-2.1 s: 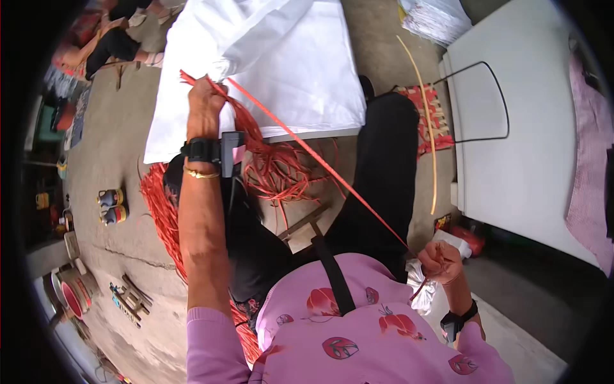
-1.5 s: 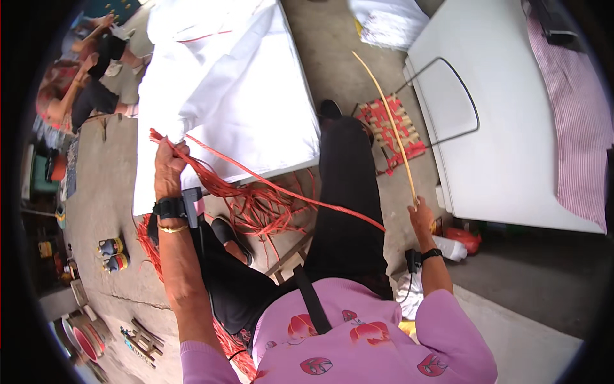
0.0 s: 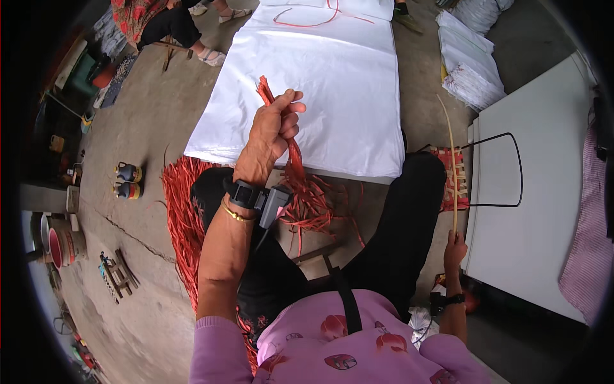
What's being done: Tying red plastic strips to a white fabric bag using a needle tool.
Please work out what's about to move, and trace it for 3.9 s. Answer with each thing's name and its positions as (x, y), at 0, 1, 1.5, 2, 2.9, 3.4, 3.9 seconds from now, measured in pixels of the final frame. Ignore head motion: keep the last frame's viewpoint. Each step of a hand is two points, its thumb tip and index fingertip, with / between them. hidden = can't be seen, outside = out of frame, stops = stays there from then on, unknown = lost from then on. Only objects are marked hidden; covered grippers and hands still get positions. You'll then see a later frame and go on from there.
bundle of red plastic strips: (296, 171) (297, 176) (294, 174) (292, 174) (299, 178) (303, 187) (302, 188)
thin bamboo stick: (454, 165) (439, 163) stops
metal needle tool: hidden (321, 152) (328, 149) (349, 148) (354, 132) (347, 138) (348, 136)
single red plastic strip: hidden hidden (302, 156) (305, 145) (319, 174) stops
left hand: (294, 91)/(305, 96) (287, 94)/(300, 97) (293, 98)/(303, 102) (243, 85)/(253, 88) (334, 129)/(336, 135) (345, 147)/(343, 152) (342, 144)/(342, 150)
right hand: (455, 230)/(456, 236) (306, 166)/(310, 163) (317, 156)/(317, 166) (337, 156)/(336, 164) (367, 135)/(356, 141) (360, 142)/(358, 143) (361, 141)/(359, 140)

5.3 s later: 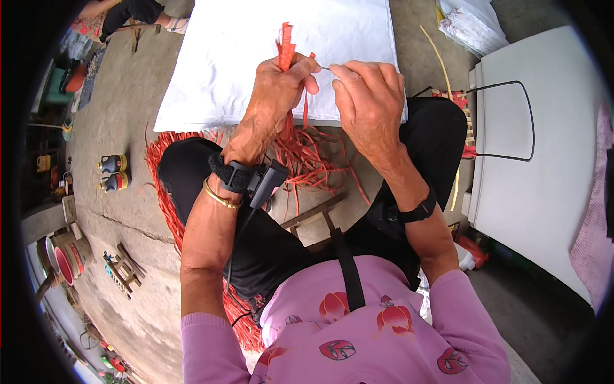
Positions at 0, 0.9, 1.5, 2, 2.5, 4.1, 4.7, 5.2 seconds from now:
bundle of red plastic strips: (290, 136) (306, 152) (302, 152) (306, 149) (323, 158) (314, 155) (313, 162) (296, 156)
metal needle tool: (325, 68) (355, 95) (358, 95) (380, 57) (373, 40) (350, 53) (298, 56) (294, 52)
white fabric bag: (278, 43) (297, 46) (297, 43) (302, 26) (306, 18) (297, 29) (264, 36) (270, 29)
single red plastic strip: (306, 108) (368, 131) (374, 132) (383, 125) (369, 126) (371, 125) (347, 130) (346, 132)
left hand: (322, 62)/(325, 71) (327, 101)/(322, 98) (325, 100)/(319, 99) (332, 73)/(323, 67) (344, 57)/(332, 62) (307, 93)/(318, 68) (330, 92)/(339, 77) (277, 81)/(281, 67)
right hand: (343, 84)/(344, 74) (378, 100)/(389, 103) (383, 98)/(394, 101) (396, 79)/(407, 79) (384, 74)/(393, 63) (381, 56)/(388, 83) (338, 46)/(345, 85) (312, 69)/(343, 87)

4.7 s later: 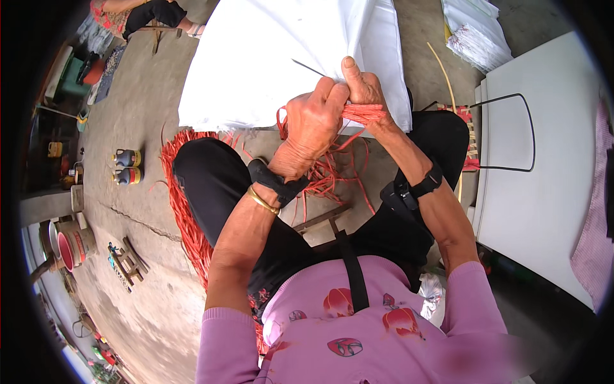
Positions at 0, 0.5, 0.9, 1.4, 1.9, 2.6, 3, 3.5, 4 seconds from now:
bundle of red plastic strips: (321, 165) (306, 159) (301, 159) (298, 159) (303, 163) (295, 157) (309, 161) (303, 160) (299, 161)
metal needle tool: (311, 69) (307, 66) (304, 63) (300, 60) (276, 64) (286, 70) (291, 52) (286, 64) (281, 76)
white fabric bag: (283, 50) (288, 44) (288, 40) (289, 35) (273, 42) (276, 36) (276, 34) (284, 34) (288, 30)
single red plastic strip: (353, 137) (352, 140) (345, 141) (349, 134) (337, 138) (351, 118) (344, 119) (342, 123) (339, 118)
left hand: (338, 102)/(346, 88) (292, 91)/(296, 78) (286, 83)/(287, 70) (265, 90)/(265, 66) (306, 85)/(306, 77) (253, 97)/(248, 73) (304, 89)/(309, 74) (270, 92)/(271, 81) (252, 97)/(245, 85)
right hand: (346, 61)/(352, 97) (323, 81)/(350, 99) (335, 72)/(346, 102) (327, 64)/(337, 89) (311, 54)/(319, 88) (310, 67)/(349, 82) (316, 55)/(334, 80) (303, 74)/(337, 83) (305, 70)/(340, 81)

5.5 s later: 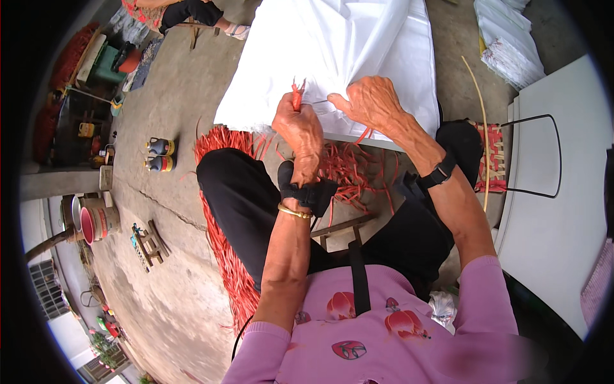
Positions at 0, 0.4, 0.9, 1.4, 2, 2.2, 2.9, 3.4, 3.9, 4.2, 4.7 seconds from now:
bundle of red plastic strips: (341, 171) (338, 168) (350, 168) (348, 163) (314, 142) (318, 136) (321, 133) (333, 132) (337, 135) (327, 137) (312, 133)
metal needle tool: (319, 102) (324, 79) (329, 66) (332, 76) (335, 89) (336, 91) hidden hidden (364, 50) (431, 171) (462, 292)
white fabric bag: (321, 50) (325, 47) (328, 45) (323, 46) (331, 28) (332, 25) (328, 20) (328, 24) (329, 23) (304, 19) (351, 15)
single red plastic strip: (365, 135) (369, 131) (377, 126) (383, 139) (362, 88) (355, 79) (363, 83) (350, 87) (346, 80) (325, 140) (382, 156)
left hand: (306, 104)/(307, 95) (333, 106)/(321, 91) (332, 102)/(330, 97) (329, 94)/(331, 86) (329, 65)/(330, 62) (329, 59)/(329, 59) (327, 61)/(332, 63) (318, 55)/(327, 55) (333, 69)/(335, 66) (292, 60)/(299, 56) (278, 82)/(271, 81)
right hand: (341, 99)/(361, 100) (345, 84)/(375, 96) (355, 76)/(383, 88) (357, 98)/(381, 98) (375, 61)/(369, 74) (349, 79)/(348, 87) (360, 81)/(355, 85) (356, 87)/(352, 97) (382, 65)/(374, 78) (385, 194)/(390, 221) (491, 259)/(481, 272)

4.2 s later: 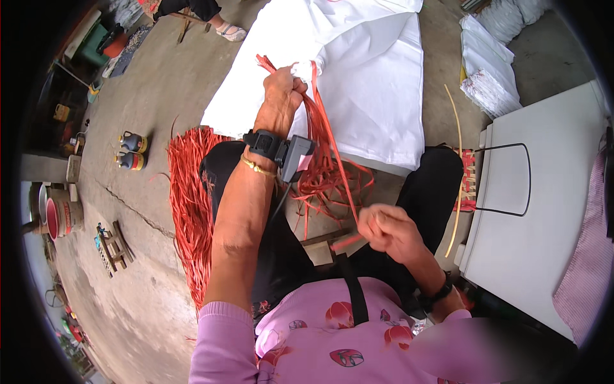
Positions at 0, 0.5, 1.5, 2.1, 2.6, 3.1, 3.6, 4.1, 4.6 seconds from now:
bundle of red plastic strips: (319, 149) (304, 143) (301, 127) (306, 143) (327, 146) (320, 150) (295, 139) (323, 156) (333, 170)
thin bamboo stick: (460, 163) (460, 163) (486, 163) (450, 29) (467, 166) stops
metal needle tool: (423, 190) (439, 302) hidden hidden hidden hidden (386, 127) hidden hidden
white fabric bag: (317, 27) (367, 33) (345, 7) outside hidden hidden hidden hidden hidden
single red plastic strip: (336, 154) (370, 172) (367, 126) outside hidden hidden hidden hidden hidden
single red plastic strip: hidden hidden hidden hidden hidden hidden (358, 115) (337, 117) (347, 156)
left hand: (295, 66)/(302, 63) (278, 86)/(273, 84) (272, 25)/(273, 33) (304, 67)/(308, 67) (320, 60)/(329, 64) (317, 60)/(329, 65) (251, 42)/(260, 43) (335, 90)/(344, 94) (380, 113)/(386, 117)
right hand: (384, 210)/(385, 235) (465, 271)/(456, 282) (509, 288)/(502, 293) (467, 93)/(469, 102) (485, 236)/(485, 237) (336, 141)/(338, 136) (373, 134)/(374, 140) (350, 144)/(352, 153) (391, 110)/(362, 132)

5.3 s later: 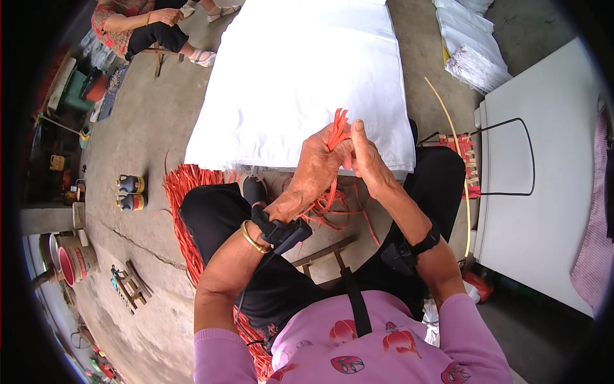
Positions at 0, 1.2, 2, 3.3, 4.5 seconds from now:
bundle of red plastic strips: (324, 197) (314, 193) (308, 181) (310, 183) (319, 194)
metal needle tool: hidden (366, 109) (349, 112) (342, 125) (360, 151)
white fabric bag: (302, 82) (302, 82) (302, 82) (302, 82) (313, 95)
single red plastic strip: (333, 192) (341, 168) (330, 165) (332, 164) (381, 183)
left hand: (359, 141)/(360, 142) (345, 132)/(340, 125) (333, 122)/(335, 121) (335, 121)/(337, 119) (336, 162)/(335, 150)
right hand: (362, 120)/(337, 137) (359, 124)/(360, 128) (365, 118)/(371, 133) (356, 132)/(359, 134) (378, 155)/(392, 163)

